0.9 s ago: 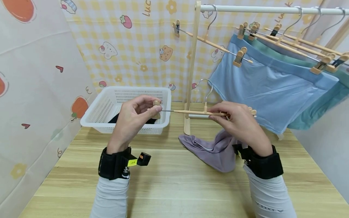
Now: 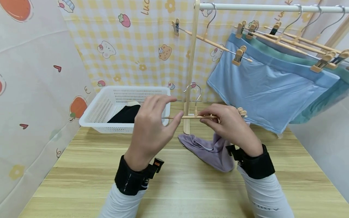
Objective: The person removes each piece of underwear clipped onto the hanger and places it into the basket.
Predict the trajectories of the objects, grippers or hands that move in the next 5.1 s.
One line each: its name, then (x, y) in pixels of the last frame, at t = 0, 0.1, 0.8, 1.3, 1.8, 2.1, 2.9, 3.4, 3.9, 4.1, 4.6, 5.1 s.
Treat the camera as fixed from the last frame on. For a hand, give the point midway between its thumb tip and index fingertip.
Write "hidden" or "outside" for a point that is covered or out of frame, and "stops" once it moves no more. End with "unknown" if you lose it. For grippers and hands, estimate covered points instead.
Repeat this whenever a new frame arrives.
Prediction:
wooden clip hanger: (196, 116) (195, 117) (194, 117) (193, 117) (187, 113) (187, 114) (186, 114) (185, 113) (189, 115) (193, 117) (196, 119) (197, 119)
left hand: (177, 107) (181, 110) (186, 119) (185, 117) (179, 114) (178, 115) (178, 115) (177, 114) (181, 116) (185, 118) (187, 120) (189, 120)
right hand: (198, 119) (198, 120) (197, 120) (203, 115) (228, 99) (233, 101) (230, 107) (225, 106) (219, 102) (211, 107) (195, 121) (196, 121)

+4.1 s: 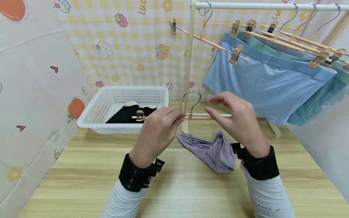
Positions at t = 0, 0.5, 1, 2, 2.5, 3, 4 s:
purple underwear: (214, 151) (214, 151) (214, 151) (214, 151) (222, 151) (221, 153) (214, 149)
wooden clip hanger: (190, 117) (193, 118) (195, 118) (209, 109) (208, 111) (208, 110) (211, 110)
left hand: (182, 118) (185, 119) (187, 119) (220, 150) (223, 158) (217, 164) (202, 149)
right hand: (208, 106) (192, 121) (194, 121) (207, 112) (205, 113) (206, 113) (209, 113)

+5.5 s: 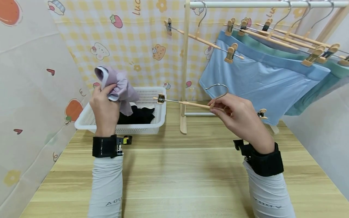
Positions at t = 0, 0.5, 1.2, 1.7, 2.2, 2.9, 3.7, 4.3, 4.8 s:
purple underwear: (120, 88) (119, 116) stops
wooden clip hanger: (212, 107) (212, 107) (217, 106) (239, 92) (269, 52) (255, 33) (228, 30) (217, 37) (212, 38)
left hand: (112, 90) (104, 94) (133, 90) (152, 97) (161, 102) (169, 105) (173, 107) stops
right hand: (209, 110) (209, 111) (215, 108) (237, 92) (268, 52) (256, 33) (228, 29) (218, 36) (228, 32)

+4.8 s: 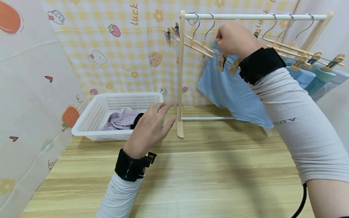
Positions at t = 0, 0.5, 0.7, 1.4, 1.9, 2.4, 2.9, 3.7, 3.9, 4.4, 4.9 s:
light blue underwear: (236, 90) (236, 90) (236, 90) (253, 88) (256, 91) (256, 89) (259, 89) (260, 116) (259, 122) (240, 131) (203, 134)
wooden clip hanger: (259, 48) (259, 48) (259, 48) (259, 48) (256, 46) (261, 45) (269, 42) (265, 77) (261, 86) (242, 98) (215, 103)
left hand: (171, 112) (171, 113) (172, 112) (172, 113) (173, 114) (173, 114) (174, 115) (173, 114) (173, 114) (171, 107) (161, 95)
right hand: (221, 41) (244, 34) (257, 38) (263, 52) (261, 46) (265, 44) (272, 41) (270, 78) (265, 87) (244, 99) (216, 105)

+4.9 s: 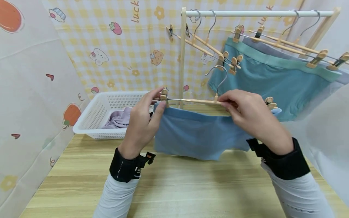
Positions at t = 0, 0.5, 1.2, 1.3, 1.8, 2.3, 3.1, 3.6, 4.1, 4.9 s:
light blue underwear: (203, 133) (192, 134) (191, 135) (192, 135) (191, 135) (216, 149) (218, 151) (215, 153) (214, 153) (213, 155)
wooden clip hanger: (216, 102) (206, 103) (205, 103) (205, 103) (204, 104) (203, 105) (204, 104) (195, 111) (192, 112) (187, 117)
left hand: (161, 94) (153, 96) (152, 101) (153, 101) (151, 101) (149, 102) (152, 96) (159, 98) (171, 105) (183, 117)
right hand: (217, 104) (206, 103) (205, 104) (206, 104) (205, 106) (204, 107) (204, 106) (196, 112) (193, 114) (188, 117)

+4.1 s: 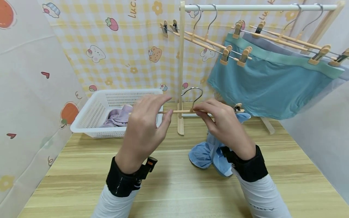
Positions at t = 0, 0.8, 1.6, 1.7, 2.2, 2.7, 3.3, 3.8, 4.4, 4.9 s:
light blue underwear: (214, 152) (213, 154) (217, 149) (216, 148) (212, 146) (211, 147) (207, 155) stops
wooden clip hanger: (192, 111) (187, 116) (180, 113) (178, 112) (171, 109) (171, 109) (172, 110) (173, 110) (176, 112) (182, 116)
left hand: (170, 104) (182, 115) (177, 114) (175, 113) (169, 111) (169, 111) (170, 112) (171, 112) (174, 113) (179, 118)
right hand: (193, 112) (188, 116) (209, 107) (212, 106) (219, 106) (219, 104) (222, 104) (221, 104) (212, 99) (187, 117)

